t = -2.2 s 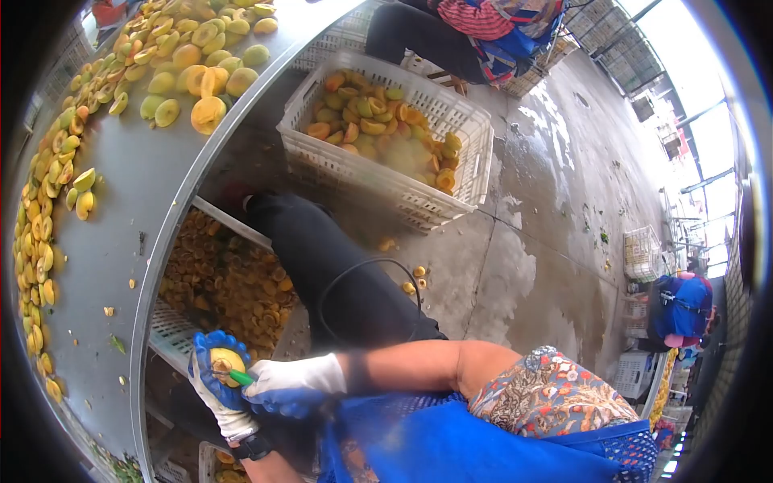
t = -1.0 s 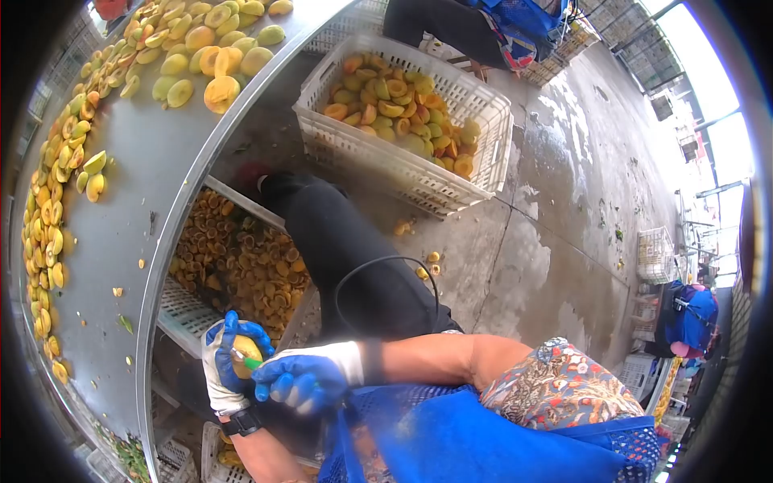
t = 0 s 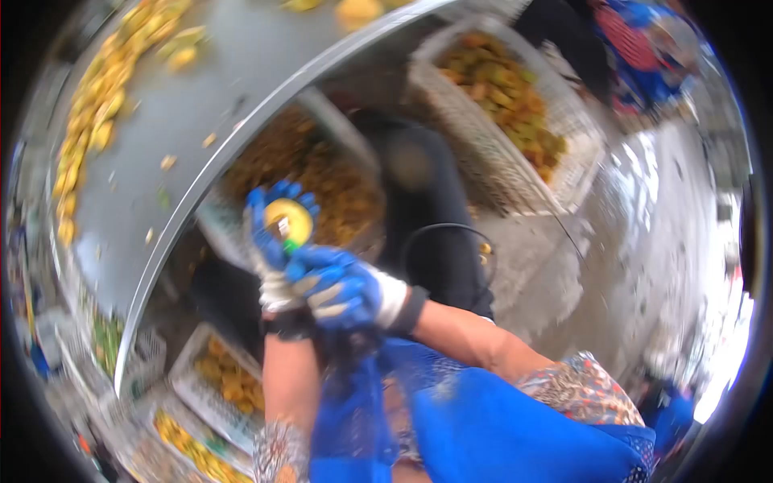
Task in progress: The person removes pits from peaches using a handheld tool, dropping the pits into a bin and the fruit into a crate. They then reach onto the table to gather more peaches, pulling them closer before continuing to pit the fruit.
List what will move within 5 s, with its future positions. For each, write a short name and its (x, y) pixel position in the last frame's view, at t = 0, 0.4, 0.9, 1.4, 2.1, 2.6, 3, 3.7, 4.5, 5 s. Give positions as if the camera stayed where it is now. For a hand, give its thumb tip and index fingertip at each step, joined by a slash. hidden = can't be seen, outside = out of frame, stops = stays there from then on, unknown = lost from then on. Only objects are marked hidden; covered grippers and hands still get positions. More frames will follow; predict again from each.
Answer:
green-handled pitting tool: (290, 245) (284, 233) (336, 246) (305, 199) (239, 227) (250, 291) (275, 303) (264, 307) (324, 241) (300, 200)
yellow peach half: (287, 222) (249, 246) hidden hidden hidden hidden hidden hidden hidden hidden
yellow peach half: (181, 58) (181, 58) (181, 58) (185, 59) (175, 237) (232, 273) (263, 273) (264, 276) hidden hidden
left hand: (251, 194)/(281, 184) (205, 233)/(236, 209) (169, 370)/(162, 372) (184, 43)/(163, 47) (128, 243)/(159, 199) (178, 274)/(213, 243) (215, 255)/(253, 249) (222, 244)/(257, 249) (182, 361)/(181, 361) (166, 38)/(162, 56)
right hand: (306, 251)/(305, 267) (291, 253)/(285, 270) (342, 256)/(347, 233) (305, 215)/(307, 197) (243, 260)/(249, 236) (269, 323)/(267, 292) (277, 327)/(289, 327) (280, 311)/(275, 341) (334, 254)/(340, 243) (299, 215)/(302, 213)

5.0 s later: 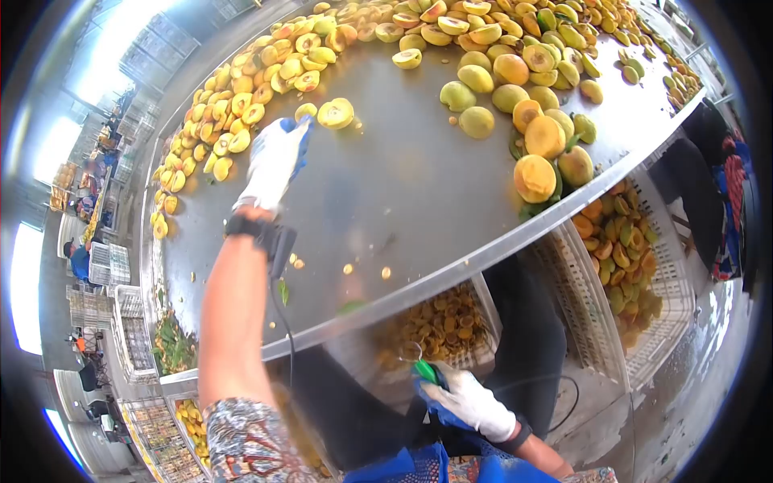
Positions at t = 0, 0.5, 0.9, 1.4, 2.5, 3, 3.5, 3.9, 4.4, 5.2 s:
green-handled pitting tool: (425, 369) (439, 358) (396, 356) (397, 386) (382, 409) (379, 422) (373, 419) (379, 410) (391, 406) (403, 404)
yellow peach half: (336, 114) (329, 169) (357, 376) (349, 404) (369, 400) (370, 407) (369, 407) (380, 394) (395, 390) (403, 386)
left hand: (312, 122)/(304, 137) (324, 167)/(322, 151) (335, 380)/(340, 362) (315, 390)/(349, 381) (346, 379)/(377, 375) (355, 384)/(381, 385) (360, 383)/(384, 387) (363, 370)/(391, 372) (382, 365)/(406, 368) (393, 357)/(416, 366)
right hand: (421, 389)/(422, 377) (431, 381)/(428, 376) (366, 395)/(367, 377) (377, 424)/(396, 409) (374, 433)/(389, 431) (367, 441)/(373, 451) (368, 437)/(364, 454) (378, 427)/(369, 446) (395, 422)/(385, 441) (411, 417)/(398, 435)

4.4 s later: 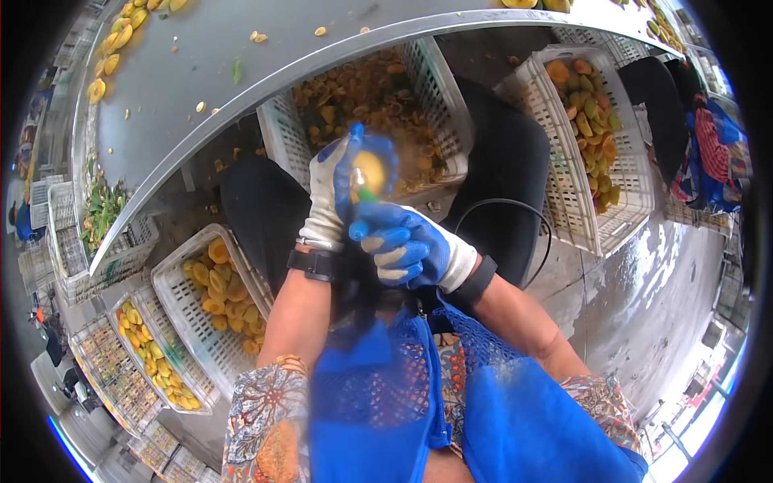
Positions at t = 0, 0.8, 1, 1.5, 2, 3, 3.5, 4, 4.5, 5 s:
green-handled pitting tool: (364, 193) (379, 190) (379, 189) (394, 169) (411, 180) outside outside stops
yellow peach half: (367, 173) (376, 172) (376, 167) (335, 149) (184, 275) hidden hidden hidden hidden hidden
left hand: (354, 128)/(380, 145) (366, 125)/(393, 142) (362, 129)/(393, 140) (298, 121)/(338, 114) (154, 258)/(167, 236) (174, 33)/(165, 32) (147, 30)/(131, 42) (138, 44)/(124, 49) stops
right hand: (373, 205)/(362, 232) (394, 200)/(381, 219) (395, 196)/(385, 213) (402, 183)/(385, 211) (406, 197)/(423, 193) outside outside unknown

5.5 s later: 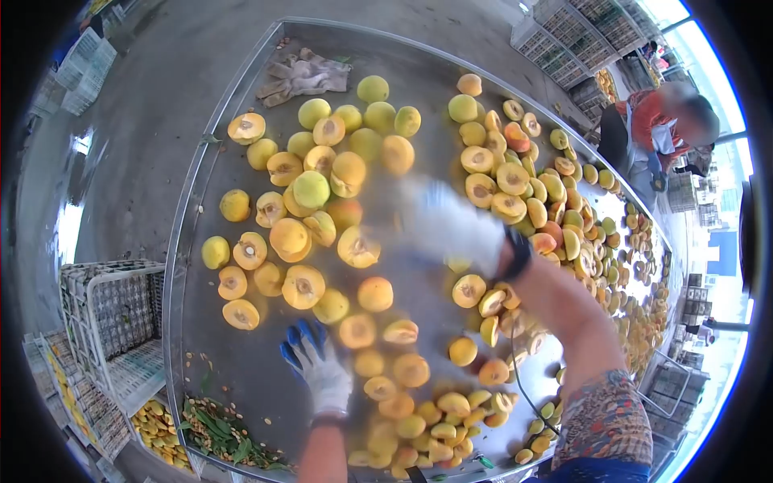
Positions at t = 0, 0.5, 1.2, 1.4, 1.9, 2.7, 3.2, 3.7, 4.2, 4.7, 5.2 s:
pile of peach halves: (374, 314) (345, 286) (318, 288) (352, 367) (395, 417) (412, 438) (404, 426) (404, 426) (403, 426) (462, 349) (446, 392)
left hand: (344, 357)/(321, 329) (345, 356)/(321, 327) (346, 356)/(318, 328) (340, 357)/(312, 333) (345, 355)/(327, 336) (313, 457)/(307, 439) (240, 328)/(218, 312) (346, 327)/(332, 299) (357, 310)/(347, 283) (540, 209)/(535, 190) (489, 313)/(498, 290)
right hand: (379, 236)/(393, 215) (363, 155)/(367, 133) (256, 162)/(277, 141) (318, 266)/(316, 241) (225, 148)/(237, 114) (357, 465)/(355, 440) (219, 311)/(217, 289) (354, 238)/(353, 197) (503, 405)/(506, 374) (578, 228)/(576, 213) (559, 343)/(560, 318)

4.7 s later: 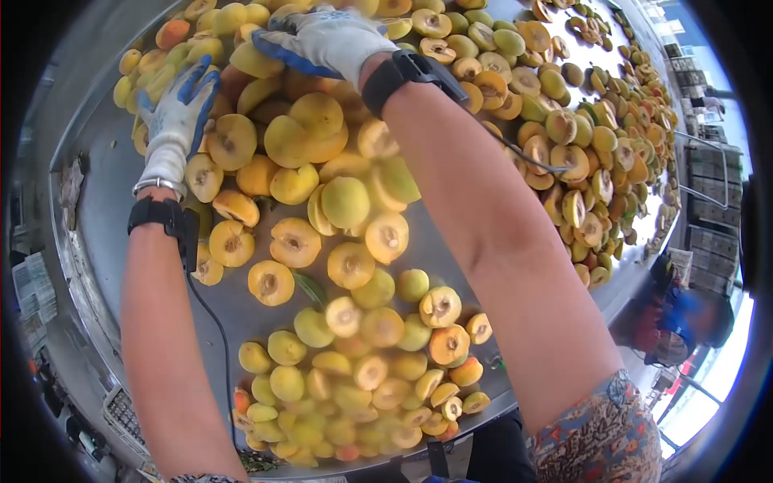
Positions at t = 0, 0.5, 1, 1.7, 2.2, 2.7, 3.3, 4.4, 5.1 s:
green-handled pitting tool: (496, 362) (496, 362) (496, 362) (507, 360) (507, 397) (482, 436) (470, 426) outside (439, 474)
orange peach half: hidden hidden hidden (212, 418) (212, 418) (232, 457) (329, 456) outside outside
pile of peach halves: (344, 278) (362, 332) (376, 356) (356, 352) (346, 362) stops
left hand: (212, 82)/(206, 67) (246, 254)/(230, 220) (284, 418)/(264, 400) (321, 407)/(282, 397) (198, 407)/(177, 402) (233, 478)/(237, 459) (328, 473)/(317, 447) outside outside/(433, 481)
right hand: (257, 42)/(284, 19) (322, 258)/(326, 196) (452, 367)/(454, 336) (500, 370)/(514, 351) (515, 386)/(511, 376) (477, 432)/(468, 420) (471, 432)/(458, 419) outside (439, 479)/(445, 478)

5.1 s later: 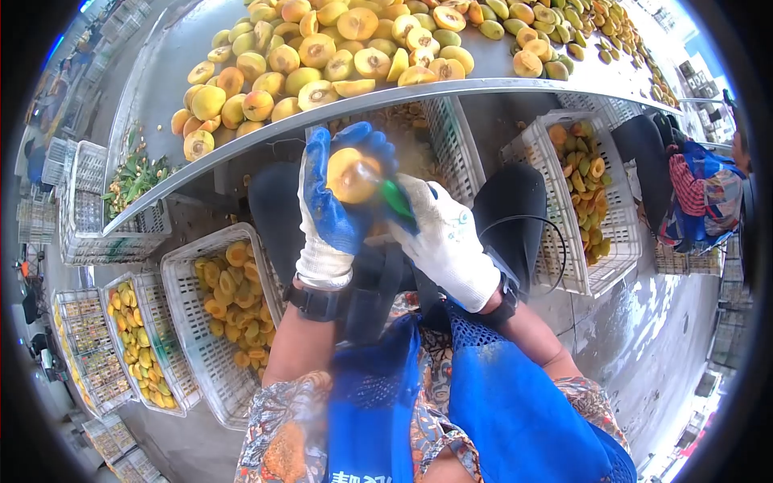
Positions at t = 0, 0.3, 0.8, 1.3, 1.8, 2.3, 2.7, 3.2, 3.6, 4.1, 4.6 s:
green-handled pitting tool: (390, 192) (376, 195) (365, 213) (365, 210) (401, 179) (395, 185) (400, 188) (399, 195) (374, 171) (350, 194) (344, 198)
orange peach half: (353, 175) (351, 175) (358, 190) (363, 192) (345, 166) (322, 203) (178, 285) hidden hidden hidden hidden
yellow peach half: (198, 145) (198, 145) (198, 145) (198, 145) (198, 145) (198, 145) (198, 145) (201, 144) (269, 153) (327, 179) (322, 188)
left hand: (313, 137)/(363, 128) (311, 134)/(361, 133) (337, 147)/(372, 165) (355, 152)/(376, 173) (311, 135)/(340, 135) (289, 168)/(317, 164) (158, 234)/(148, 230) (207, 135)/(188, 130) (236, 143)/(266, 118) (287, 156)/(324, 136) (286, 159)/(319, 143)
right hand: (391, 222)/(400, 180) (372, 220)/(388, 199) (360, 233)/(369, 233) (360, 226)/(366, 242) (394, 188)/(404, 188) (392, 198)/(399, 204) (396, 198)/(402, 203) (396, 205)/(399, 212) (368, 189)/(378, 191) (353, 218)/(366, 195) (347, 227)/(360, 204)

